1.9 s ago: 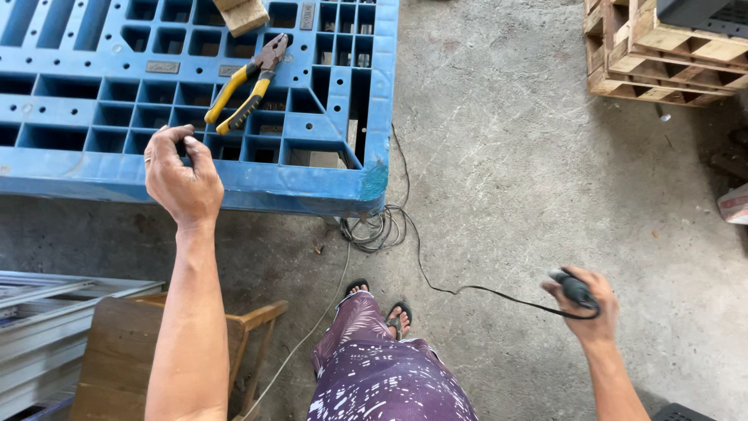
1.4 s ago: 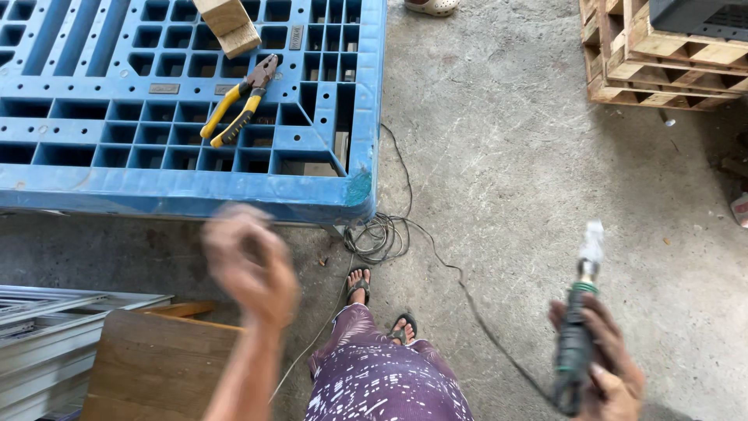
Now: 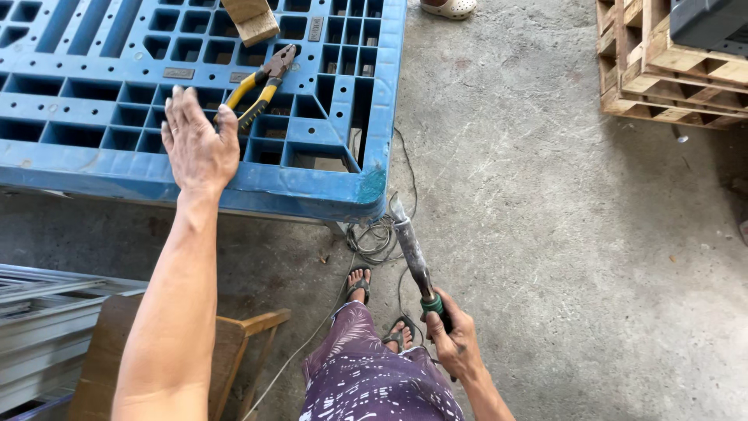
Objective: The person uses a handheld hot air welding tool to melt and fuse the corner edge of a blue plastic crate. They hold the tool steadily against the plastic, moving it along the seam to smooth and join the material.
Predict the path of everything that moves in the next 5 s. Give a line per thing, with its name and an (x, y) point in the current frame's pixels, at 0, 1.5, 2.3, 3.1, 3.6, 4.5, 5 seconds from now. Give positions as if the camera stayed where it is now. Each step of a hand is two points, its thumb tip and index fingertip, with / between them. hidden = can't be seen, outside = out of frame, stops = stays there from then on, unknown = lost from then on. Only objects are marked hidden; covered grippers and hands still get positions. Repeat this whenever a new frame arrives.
soldering iron with green and black handle: (425, 287) (429, 286) (434, 281) (464, 284) (487, 270) (500, 255) (509, 252)
left hand: (221, 106)/(185, 88) (199, 109)/(189, 99) (197, 110)/(189, 100) (191, 111)/(185, 99) stops
right hand: (428, 314)/(431, 289) (431, 309)/(431, 283) (433, 304)/(436, 279) (467, 312)/(472, 283) (495, 301)/(511, 257) (513, 283)/(533, 251) (525, 281)/(536, 252)

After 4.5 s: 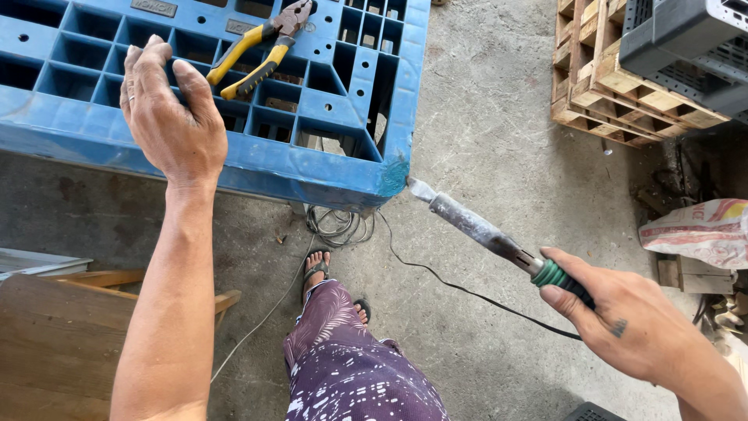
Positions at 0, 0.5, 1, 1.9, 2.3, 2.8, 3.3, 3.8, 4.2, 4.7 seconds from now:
soldering iron with green and black handle: (524, 260) (534, 258) (548, 250) (402, 297) (406, 295) (407, 301) (400, 299) (425, 303) (473, 256) (480, 237)
small dark plastic strip: (175, 84) (175, 83) (174, 84) (156, 91) (151, 97) (149, 97) (153, 96) (160, 94) (175, 93) (173, 95)
left hand: (185, 65)/(171, 45) (184, 66)/(171, 45) (182, 68)/(170, 43) (161, 60)/(161, 41) (154, 64)/(160, 52) (157, 63)/(160, 51) (162, 63)/(165, 51) (165, 64)/(167, 54) (180, 62)/(175, 46) (172, 63)/(170, 48)
right hand: (541, 289)/(552, 258) (556, 288)/(556, 259) (580, 273)/(581, 255) (428, 314)/(389, 302) (433, 308)/(388, 300) (434, 315)/(387, 306) (428, 313)/(380, 305) (443, 329)/(418, 303) (489, 281)/(476, 254) (487, 262)/(478, 241)

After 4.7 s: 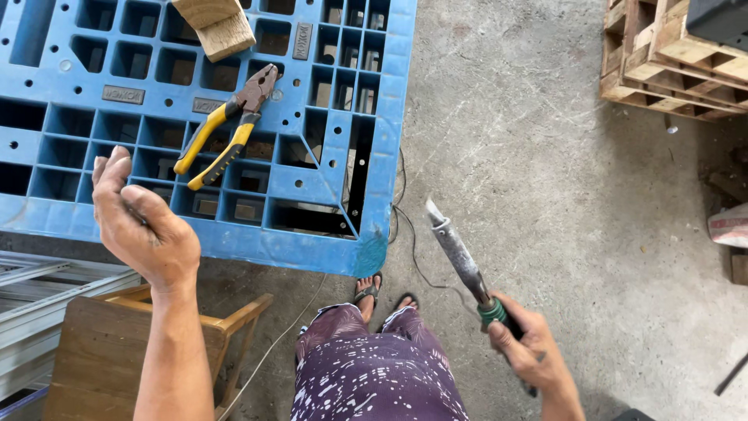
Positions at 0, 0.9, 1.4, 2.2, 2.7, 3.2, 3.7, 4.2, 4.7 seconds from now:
soldering iron with green and black handle: (482, 295) (566, 215) (576, 230) (605, 192) (611, 208) (602, 210) (603, 209) (605, 222) (607, 212)
left hand: (129, 187)/(130, 164) (251, 144)/(193, 117) (239, 146)/(190, 115) (189, 161)/(176, 139) (181, 168)/(186, 156) (179, 167)/(187, 161) (181, 165)/(191, 163) (177, 169)/(189, 167) (178, 170)/(191, 164)
right hand: (486, 327)/(482, 296) (570, 253)/(568, 220) (622, 253)/(589, 208) (675, 215)/(624, 159) (681, 235)/(629, 180) (672, 238)/(621, 183) (671, 241)/(626, 181) (673, 253)/(625, 194) (672, 249)/(636, 186)

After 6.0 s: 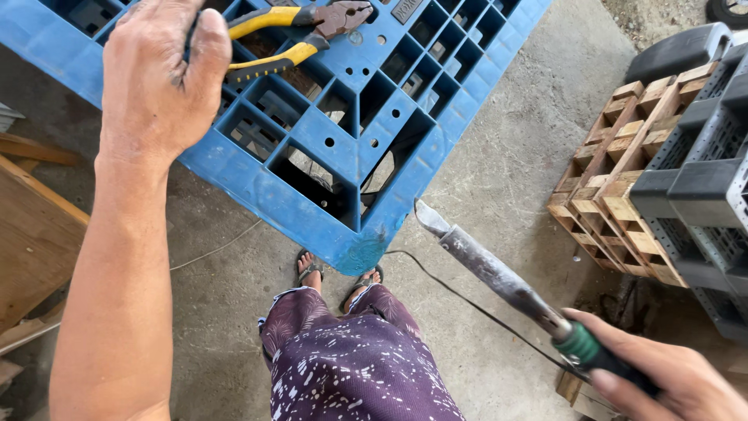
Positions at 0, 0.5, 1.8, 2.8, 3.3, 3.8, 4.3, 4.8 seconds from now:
soldering iron with green and black handle: (552, 322) (483, 308) (438, 296) (442, 284) (440, 282) (408, 289) (364, 297) (353, 290)
small dark plastic strip: hidden (105, 86) (301, 383) (300, 390) (302, 382) (299, 394) (235, 408) (152, 404)
left hand: (185, 39)/(197, 41) (90, 21)/(95, 4) (309, 374)/(295, 371) (308, 381)/(295, 380) (309, 374)/(298, 373) (306, 385)/(295, 387) (244, 396)/(235, 394) (171, 391)/(153, 386)
right hand: (594, 378)/(577, 320) (501, 346)/(499, 299) (467, 310)/(427, 306) (472, 296)/(430, 294) (471, 297)/(431, 293) (427, 312)/(401, 290) (380, 317)/(350, 298) (363, 315)/(338, 292)

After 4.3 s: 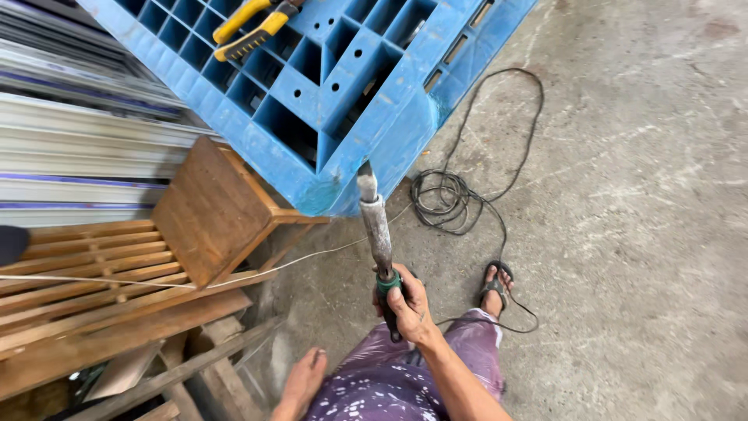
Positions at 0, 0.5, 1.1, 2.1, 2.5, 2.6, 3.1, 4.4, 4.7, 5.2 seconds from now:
soldering iron with green and black handle: (385, 267) (376, 258) (383, 260) (384, 266) (383, 262) (381, 261) (381, 262) (378, 318) (375, 318) (422, 345)
small dark plastic strip: (316, 358) (271, 335) (281, 328) (288, 325) (288, 325) (286, 327) (286, 328) (304, 317) (304, 309) (292, 309)
left hand: (321, 350)/(320, 348) (281, 329)/(276, 323) (287, 321)/(287, 318) (294, 320)/(294, 317) (294, 319)/(294, 315) (294, 320)/(292, 314) (296, 320)/(293, 315) (312, 303)/(316, 304) (311, 297)/(315, 299) (300, 293)/(302, 298)
right hand: (392, 289)/(377, 267) (376, 283)/(368, 259) (383, 288)/(375, 265) (384, 292)/(375, 272) (385, 289)/(374, 269) (384, 288)/(372, 267) (383, 287)/(372, 267) (353, 355)/(388, 320) (349, 357)/(391, 323) (402, 400)/(441, 338)

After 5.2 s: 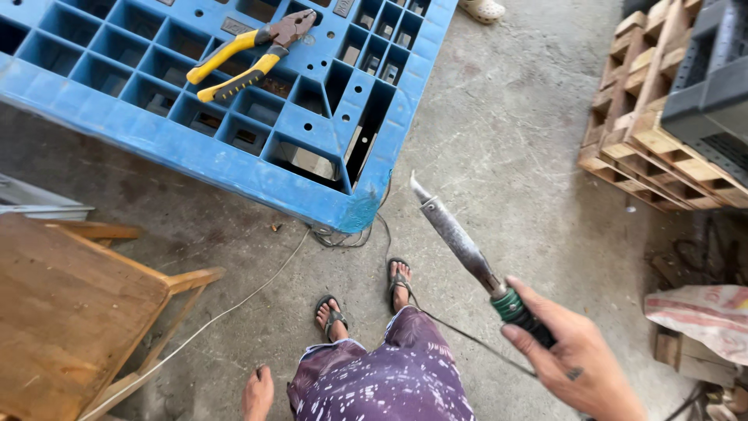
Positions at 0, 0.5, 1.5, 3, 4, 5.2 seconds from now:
soldering iron with green and black handle: (496, 288) (517, 247) (544, 180) (532, 192) (538, 187) (539, 190)
small dark plastic strip: (258, 373) (294, 359) (296, 375) (312, 374) (302, 368) (303, 366)
left hand: (266, 349)/(261, 358) (297, 341)/(296, 346) (296, 356)/(296, 362) (310, 356)/(311, 360) (302, 350)/(301, 354) (303, 349)/(305, 355)
right hand: (502, 331)/(507, 276) (555, 298)/(539, 234) (603, 216)/(567, 157) (599, 223)/(548, 166) (608, 231)/(558, 172) (601, 230)/(560, 169)

